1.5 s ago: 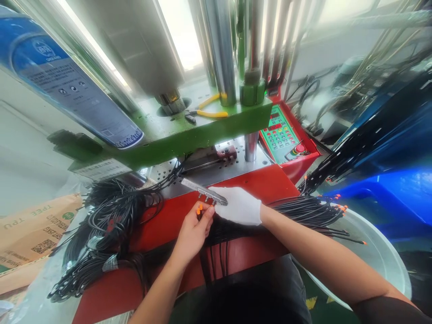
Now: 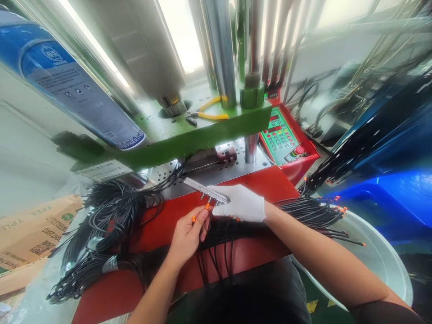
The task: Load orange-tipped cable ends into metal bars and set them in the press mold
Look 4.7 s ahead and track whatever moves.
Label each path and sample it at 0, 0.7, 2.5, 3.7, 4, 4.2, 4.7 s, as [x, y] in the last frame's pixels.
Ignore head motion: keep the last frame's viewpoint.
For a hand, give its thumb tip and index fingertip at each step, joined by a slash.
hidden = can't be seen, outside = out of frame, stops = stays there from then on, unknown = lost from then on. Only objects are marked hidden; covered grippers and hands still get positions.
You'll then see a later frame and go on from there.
metal bar with pins: [207, 191] [207, 194] [211, 195] [214, 209] stops
metal bar with pins: hidden hidden [186, 134] [178, 144] [176, 146] [188, 174] [196, 237]
bunch of orange-tipped black cables: [212, 248] [215, 248] [216, 249] [226, 230] stops
bunch of black cables with molded ends: [169, 180] [169, 180] [169, 180] [167, 177] [150, 197] [197, 209] [212, 270]
left hand: [207, 213]/[213, 212] [201, 209]/[202, 226] [206, 204]/[205, 222] [165, 186]/[169, 187] [153, 208]/[157, 201] [169, 281]/[184, 247] [178, 213]/[205, 206]
right hand: [213, 212]/[205, 193] [218, 216]/[207, 195] [222, 214]/[210, 200] unknown

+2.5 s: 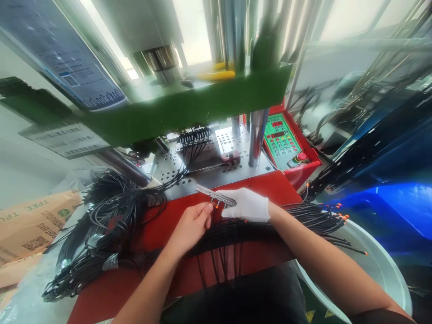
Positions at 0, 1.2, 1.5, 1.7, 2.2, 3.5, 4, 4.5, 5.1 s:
metal bar with pins: [216, 195] [219, 209] stops
metal bar with pins: [194, 134] [185, 143] [184, 146] [196, 173] [208, 235] [226, 218] [225, 214] [232, 219] [224, 239]
bunch of orange-tipped black cables: [217, 250] [227, 232] stops
bunch of black cables with molded ends: [174, 178] [171, 176] [156, 194] [203, 208] [219, 270] [236, 253] [234, 255] [237, 258] [219, 276]
black plastic runner: hidden hidden hidden hidden [237, 230] [295, 276] hidden hidden hidden
left hand: [211, 204]/[209, 222] [169, 185]/[172, 186] [158, 206]/[162, 199] [175, 279]/[189, 246] [185, 211]/[210, 206] [202, 206]/[223, 202] [195, 199]/[221, 198] [202, 198]/[230, 206] [197, 200]/[224, 210]

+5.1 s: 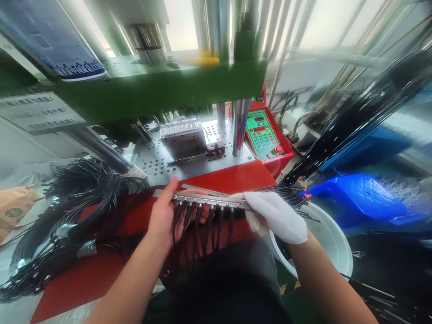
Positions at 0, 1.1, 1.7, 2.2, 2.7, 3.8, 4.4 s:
metal bar with pins: [204, 200] [237, 177] [239, 179] [189, 200] [168, 245] [184, 242] [226, 171]
bunch of black cables with molded ends: [200, 236] [204, 206] [208, 205] [200, 192] [187, 208] [189, 211] [204, 199]
left hand: [180, 180]/[206, 189] [212, 220]/[212, 215] [217, 218]/[215, 213] [221, 207]/[218, 216] [211, 198]/[219, 206] [215, 206]/[218, 208] [217, 216]/[224, 222]
right hand: [248, 196]/[238, 214] [250, 181]/[257, 210] [250, 180]/[253, 210] [224, 231]/[222, 191] [213, 246]/[216, 195] [220, 241]/[216, 201] [233, 194]/[227, 206]

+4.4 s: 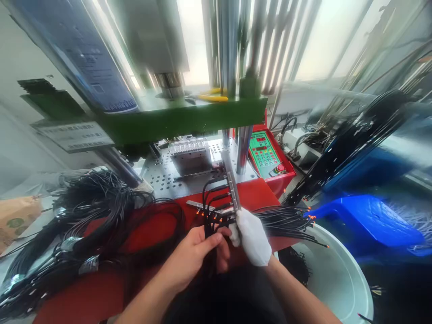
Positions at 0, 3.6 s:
metal bar with pins: [232, 189] [220, 188]
bunch of black cables with molded ends: [211, 216] [126, 237]
left hand: [223, 234]/[229, 241] [126, 204]/[122, 206]
right hand: [239, 212]/[232, 224] [229, 183]/[229, 181]

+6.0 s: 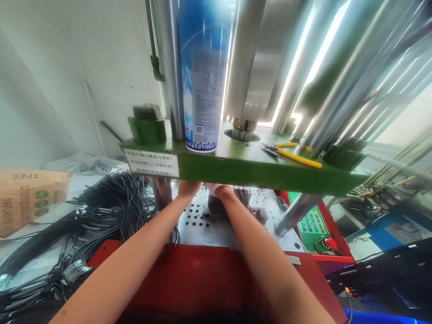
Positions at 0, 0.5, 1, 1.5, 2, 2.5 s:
left hand: [203, 174]/[207, 169] [210, 182]/[210, 178] [249, 202]/[246, 196] [240, 194]/[240, 194] [237, 197]/[235, 194] [232, 197]/[228, 193]

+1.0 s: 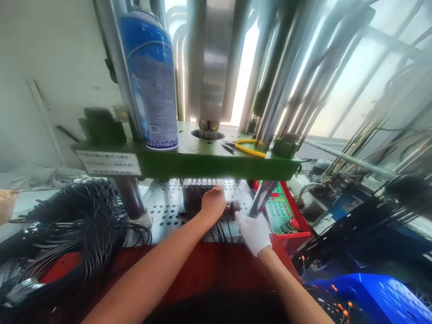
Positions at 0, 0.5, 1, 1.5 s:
left hand: [221, 197]/[219, 192] [213, 191]/[214, 191] [211, 194]/[209, 191] [206, 194]/[203, 191]

